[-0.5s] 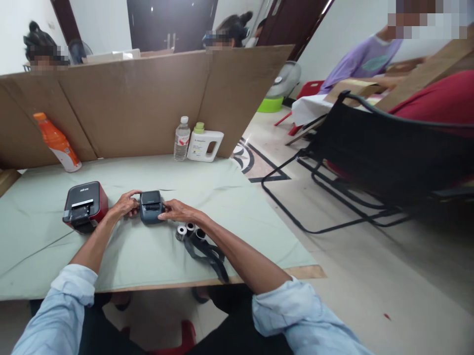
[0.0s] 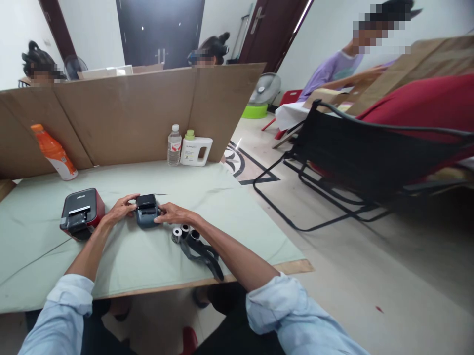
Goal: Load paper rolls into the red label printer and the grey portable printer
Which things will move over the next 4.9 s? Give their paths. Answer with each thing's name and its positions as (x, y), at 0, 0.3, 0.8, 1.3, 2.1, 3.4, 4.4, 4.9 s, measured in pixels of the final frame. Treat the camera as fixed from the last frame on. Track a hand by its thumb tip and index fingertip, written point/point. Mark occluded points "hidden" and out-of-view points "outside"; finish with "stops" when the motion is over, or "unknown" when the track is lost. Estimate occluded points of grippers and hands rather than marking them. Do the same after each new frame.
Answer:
paper roll with short grey tail: hidden (147, 205) (145, 207) (141, 198) (166, 184) (191, 206) (186, 206) (186, 206)
paper roll with short dark tail: (185, 231) (185, 231) (185, 231) (185, 231) (185, 231) (185, 231) (200, 221) (204, 212)
left hand: (139, 206)/(140, 195) (139, 191)/(139, 195) (140, 212)/(144, 206) (142, 202)/(145, 198) unknown
right hand: (154, 222)/(159, 218) (153, 221)/(157, 216) (150, 209)/(147, 205) (147, 196)/(144, 198) (176, 183)/(172, 186) (209, 224)/(203, 221) (205, 229)/(202, 231) (213, 201)/(202, 213)

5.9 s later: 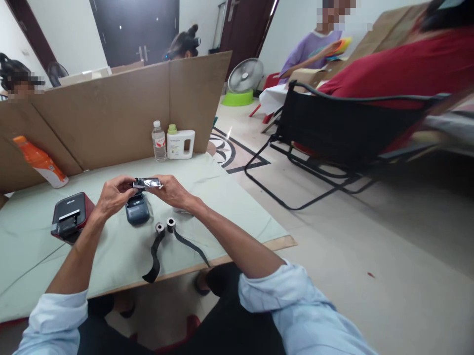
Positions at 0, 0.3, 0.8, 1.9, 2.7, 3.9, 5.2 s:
paper roll with short dark tail: (146, 183) (134, 196) (132, 199) (133, 199) (134, 206) hidden hidden
left hand: (136, 191)/(137, 186) (127, 200)/(129, 196) (126, 200)/(126, 197) (125, 199)/(129, 197) (126, 207)/(135, 204) (126, 209)/(130, 202) (134, 225)/(130, 207)
right hand: (147, 189)/(143, 188) (138, 198)/(133, 196) (136, 201)/(130, 196) (141, 202)/(132, 197) (139, 207)/(136, 207) (137, 220)/(139, 221) (143, 222)/(136, 205)

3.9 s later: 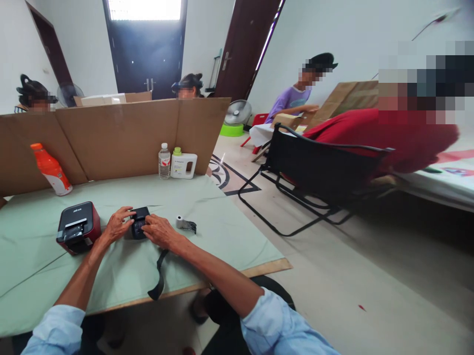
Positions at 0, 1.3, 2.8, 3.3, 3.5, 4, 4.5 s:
grey portable printer: (139, 224) (139, 223) (145, 214) (166, 206) stops
paper roll with short grey tail: (181, 222) (181, 222) (181, 222) (181, 222) (181, 222) (184, 220) (186, 230)
paper roll with curled black tail: (165, 242) (165, 242) (165, 242) (165, 242) (165, 242) (168, 238) (171, 233)
left hand: (132, 220)/(136, 214) (138, 237)/(136, 218) (141, 229)/(139, 206) (164, 218)/(162, 199) (167, 221)/(166, 212) (175, 237)/(177, 237) (174, 238)/(181, 230)
right hand: (143, 232)/(144, 234) (148, 234)/(142, 218) (150, 222)/(153, 220) (175, 207)/(176, 211) (183, 214)/(179, 212) (186, 225)/(182, 225) (187, 236)/(187, 234)

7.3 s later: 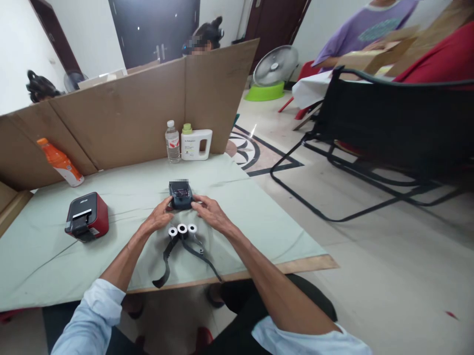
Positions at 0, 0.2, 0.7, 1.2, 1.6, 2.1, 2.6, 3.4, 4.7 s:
red label printer: (87, 217) (87, 217) (88, 220) (90, 220) (123, 202) (138, 208) (139, 208) (136, 208) (136, 205)
left hand: (173, 217)/(176, 197) (172, 217)/(177, 197) (83, 214)/(80, 200) (73, 220)/(79, 217) (111, 205)/(117, 198) (123, 213)/(127, 204) (128, 228)/(132, 213) (128, 221)/(129, 211) (127, 215)/(132, 207)
right hand: (191, 203)/(189, 197) (192, 202)/(191, 197) (163, 197)/(163, 191) unknown

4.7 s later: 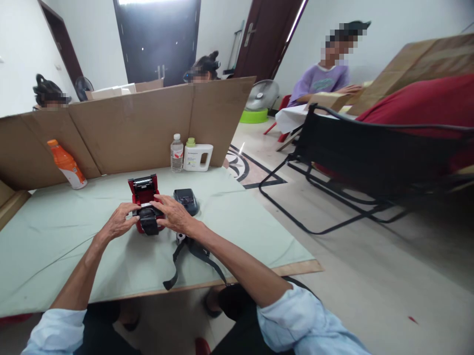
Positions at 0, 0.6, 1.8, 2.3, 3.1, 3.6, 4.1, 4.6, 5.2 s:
paper roll with short grey tail: (195, 234) (195, 234) (195, 234) (195, 234) (195, 234) (195, 230) (185, 237) stops
paper roll with curled black tail: (181, 237) (181, 237) (181, 237) (181, 237) (181, 237) (180, 233) (169, 237) (169, 238) (168, 241)
paper roll with long black tail: (189, 234) (189, 234) (189, 234) (189, 234) (189, 234) (187, 230) (176, 234) stops
paper roll with wide black tail: (147, 206) (145, 203) (137, 201) (171, 222) (210, 229) (206, 229) (197, 232) (198, 231) (197, 238)
left hand: (138, 217)/(142, 210) (142, 205)/(145, 197) (138, 201)/(138, 200) (168, 223)/(178, 223) (192, 232)/(195, 216) (185, 237)/(190, 226) (175, 244)/(178, 228) (174, 244)/(178, 228) (160, 233)/(166, 223)
right hand: (157, 220)/(148, 204) (145, 185)/(146, 191) (142, 173)/(148, 179) (225, 242)/(229, 247) (222, 238)/(215, 222) (201, 233)/(195, 222) (191, 236)/(187, 225) (192, 235)/(186, 227) (198, 227)/(193, 224)

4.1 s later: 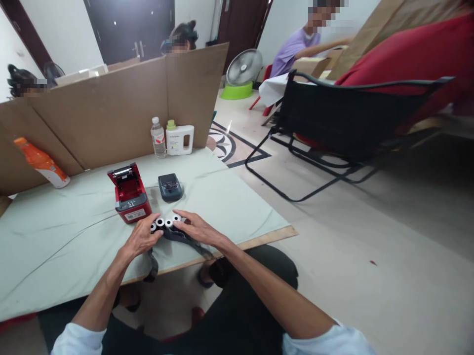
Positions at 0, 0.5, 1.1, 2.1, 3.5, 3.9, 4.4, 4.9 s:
paper roll with curled black tail: (153, 227) (153, 228) (151, 231) (151, 229) (137, 236) (139, 252) (143, 259) (145, 255)
left hand: (159, 232)/(162, 216) (158, 232)/(162, 217) (143, 224)/(148, 214) (150, 235)/(159, 224) (134, 249)/(137, 230) (133, 258)/(152, 242) (134, 266)/(163, 244) (142, 270)/(155, 222)
right hand: (173, 223)/(170, 213) (174, 222)/(169, 214) (179, 213)/(176, 211) (160, 231)/(154, 224) (143, 235)/(140, 238) (139, 252)/(140, 249) (141, 259)/(140, 255) (150, 255)/(146, 257)

